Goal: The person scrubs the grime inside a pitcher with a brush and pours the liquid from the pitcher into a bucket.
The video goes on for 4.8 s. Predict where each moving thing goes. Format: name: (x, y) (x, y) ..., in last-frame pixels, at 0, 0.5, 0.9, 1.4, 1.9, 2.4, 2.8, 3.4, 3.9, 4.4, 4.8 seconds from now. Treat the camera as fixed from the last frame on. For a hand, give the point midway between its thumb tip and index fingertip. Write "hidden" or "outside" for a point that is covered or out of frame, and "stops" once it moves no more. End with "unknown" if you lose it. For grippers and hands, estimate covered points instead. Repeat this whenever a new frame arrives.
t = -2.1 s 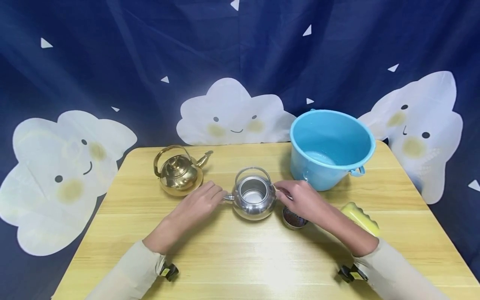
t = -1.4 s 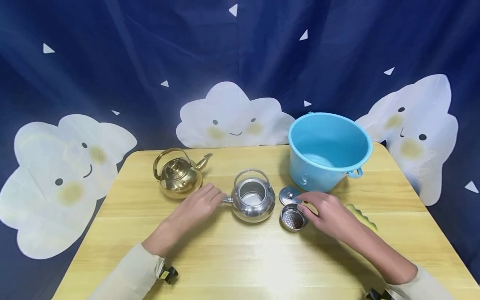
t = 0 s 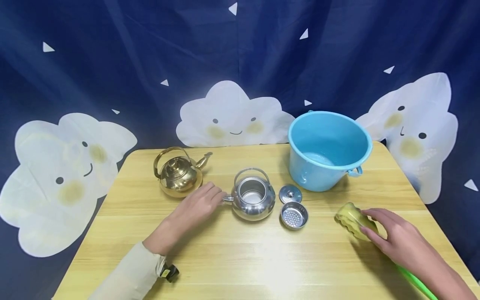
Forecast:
yellow sponge brush with green handle: (381, 244) (381, 244) (381, 244) (388, 250) (386, 248) (379, 238) (375, 228) (365, 220) (344, 212) (317, 199) (300, 192)
right hand: (362, 222) (380, 232) (384, 249) (389, 260) (385, 258) (378, 243) (375, 231) (362, 221) (342, 213) (318, 200) (302, 190)

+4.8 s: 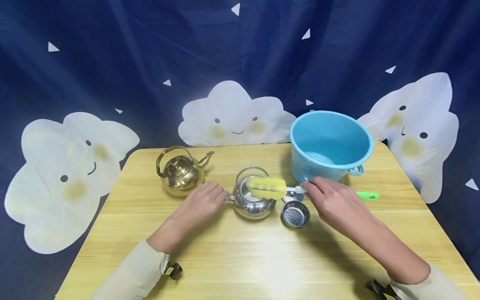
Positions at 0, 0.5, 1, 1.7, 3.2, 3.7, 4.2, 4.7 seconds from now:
yellow sponge brush with green handle: (301, 190) (293, 187) (286, 187) (284, 190) (285, 188) (281, 183) (264, 172) (267, 169)
right hand: (304, 189) (298, 184) (293, 187) (288, 193) (288, 186) (291, 184) (270, 171) (276, 167)

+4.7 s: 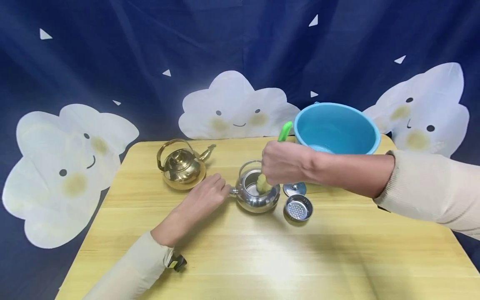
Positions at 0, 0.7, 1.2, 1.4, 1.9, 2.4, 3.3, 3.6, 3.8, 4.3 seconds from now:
yellow sponge brush with green handle: (271, 164) (278, 159) (283, 168) (284, 174) (287, 182) (290, 183) (296, 188) (306, 190) (314, 191) (325, 196)
right hand: (281, 162) (286, 161) (284, 174) (286, 177) (290, 187) (289, 184) (298, 189) (307, 191) (314, 192) (326, 196)

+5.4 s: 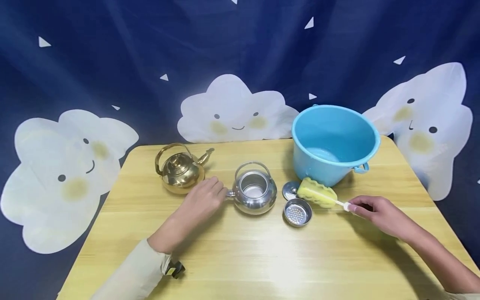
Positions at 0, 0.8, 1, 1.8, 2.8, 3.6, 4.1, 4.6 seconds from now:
yellow sponge brush with green handle: (348, 207) (353, 213) (352, 213) (354, 213) (357, 219) stops
right hand: (349, 209) (353, 216) (353, 216) (355, 217) (328, 203) (287, 188) (273, 183) (270, 186)

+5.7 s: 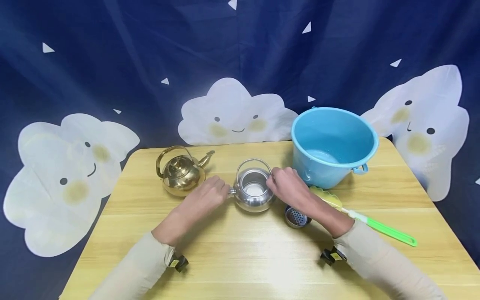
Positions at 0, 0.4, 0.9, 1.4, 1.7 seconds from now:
silver steel teapot pitcher: (254, 190) (254, 173) (260, 142) (284, 115) (299, 106)
left hand: (220, 190) (218, 173) (219, 140) (242, 110) (259, 105)
right hand: (272, 182) (275, 165) (285, 134) (312, 107) (327, 97)

